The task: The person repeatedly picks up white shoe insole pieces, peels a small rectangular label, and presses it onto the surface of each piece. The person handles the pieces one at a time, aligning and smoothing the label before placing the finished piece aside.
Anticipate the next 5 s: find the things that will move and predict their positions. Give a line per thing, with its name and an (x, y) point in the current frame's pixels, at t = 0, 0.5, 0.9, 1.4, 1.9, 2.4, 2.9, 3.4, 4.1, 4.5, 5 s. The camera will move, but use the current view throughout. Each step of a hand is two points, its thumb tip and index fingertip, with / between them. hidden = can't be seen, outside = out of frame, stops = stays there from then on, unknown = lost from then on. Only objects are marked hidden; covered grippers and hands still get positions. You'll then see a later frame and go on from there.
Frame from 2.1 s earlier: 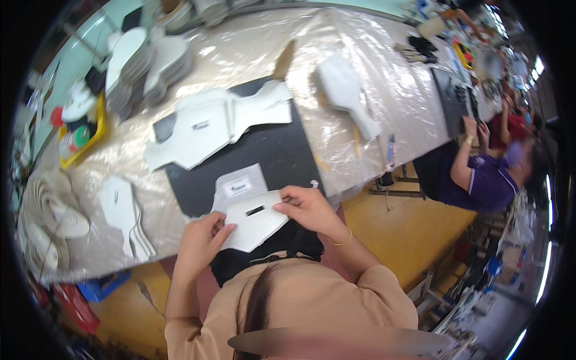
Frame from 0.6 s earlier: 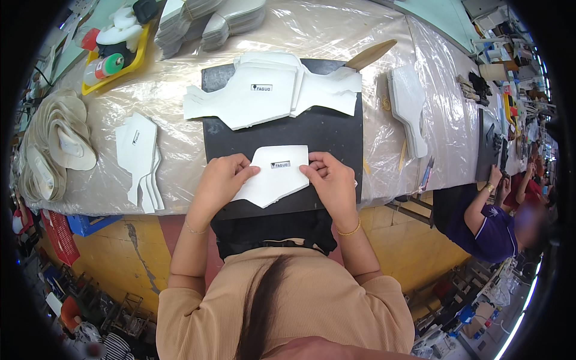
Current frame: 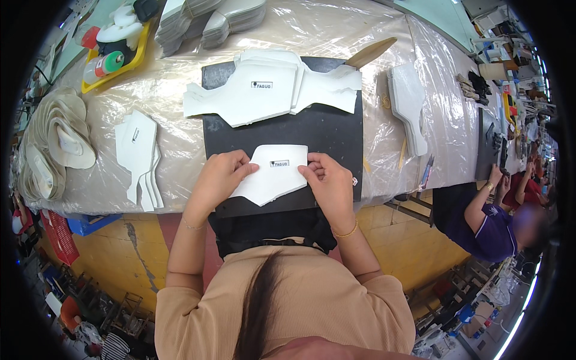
white shoe piece with label window: (272, 174) (272, 173) (272, 173) (272, 173) (273, 173) (276, 172) (281, 170) (285, 168) (283, 171) (283, 169) (285, 166)
left hand: (256, 166)/(244, 168) (256, 166)/(243, 167) (255, 166)/(244, 168) (256, 166)/(244, 168) (255, 166)/(244, 168) (258, 164)/(246, 168) (266, 165)/(253, 169) (269, 163)/(257, 166) (233, 188)/(229, 194) (218, 182)/(229, 192) (231, 197)/(222, 197)
right hand: (302, 168)/(308, 158) (301, 170)/(309, 158) (302, 171)/(309, 159) (302, 171)/(308, 159) (302, 171)/(308, 159) (306, 166)/(320, 137) (270, 194)/(278, 150) (286, 184)/(307, 139) (264, 203)/(266, 153) (271, 193)/(262, 162) (270, 190)/(257, 165)

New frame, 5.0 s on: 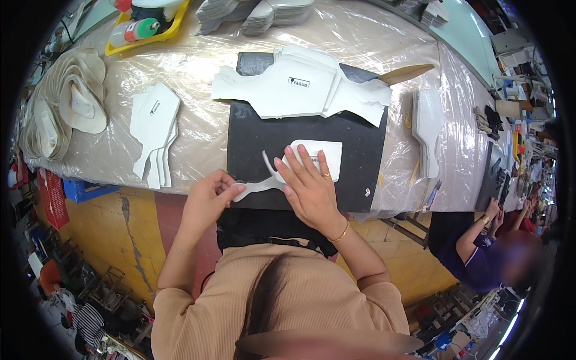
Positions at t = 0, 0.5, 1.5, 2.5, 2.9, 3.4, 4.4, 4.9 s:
left hand: (243, 187)/(234, 187) (232, 182)/(226, 179) (226, 179)/(220, 178) (234, 175)/(224, 176) (233, 172)/(223, 176) (238, 182)/(224, 174) (287, 217)/(303, 192) (286, 211)/(303, 192)
right hand: (284, 187)/(276, 160) (278, 192)/(264, 170) (275, 205)/(260, 182) (251, 220)/(249, 180) (248, 221)/(244, 181) (257, 222)/(257, 180) (313, 172)/(329, 137) (304, 205)/(312, 166)

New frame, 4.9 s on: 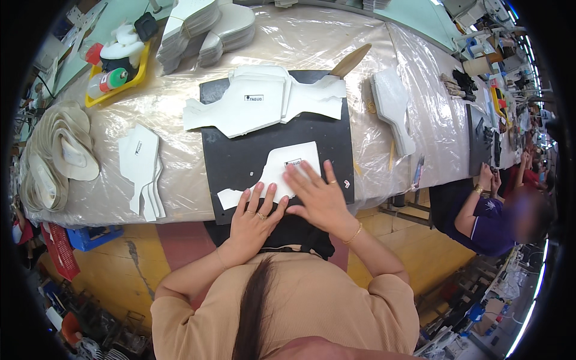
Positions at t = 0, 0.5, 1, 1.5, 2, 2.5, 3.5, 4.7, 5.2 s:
white shoe piece with label window: (284, 171) (282, 174) (165, 157) (87, 184) (105, 166) (126, 160) stops
white shoe piece with label window: (246, 107) (246, 107) (246, 107) (246, 107) (246, 107) (246, 107) (270, 168) (279, 172) (270, 174)
left hand: (277, 220)/(286, 198) (283, 197)/(265, 166) (163, 180)/(149, 170) (103, 197)/(108, 171) (109, 187)/(99, 182) (235, 132)/(207, 99) (236, 165)/(232, 155) (283, 196)/(287, 170) (261, 184)/(262, 174)
right hand: (290, 210)/(289, 172) (315, 164)/(331, 135) (317, 162)/(321, 143) (320, 161)/(319, 150) (315, 163)/(316, 152) (311, 164)/(312, 153) (325, 174)/(305, 160) (294, 182)/(291, 174) (280, 188)/(280, 177)

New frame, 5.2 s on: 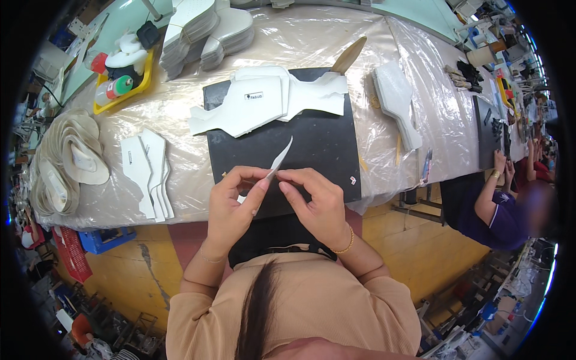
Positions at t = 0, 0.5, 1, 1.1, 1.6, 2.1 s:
white shoe piece with label window: (273, 171) (267, 170) (260, 174) (261, 174) (270, 185) (272, 181)
left hand: (264, 182)/(266, 172) (259, 179)/(260, 175) (267, 187)/(266, 183) (273, 190)/(271, 185) (293, 203)/(294, 197) (281, 198)/(275, 194)
right hand: (283, 185)/(283, 175) (274, 188)/(273, 177) (280, 186)/(278, 179) (284, 186)/(282, 180) (303, 193)/(307, 191) (289, 192)/(290, 192)

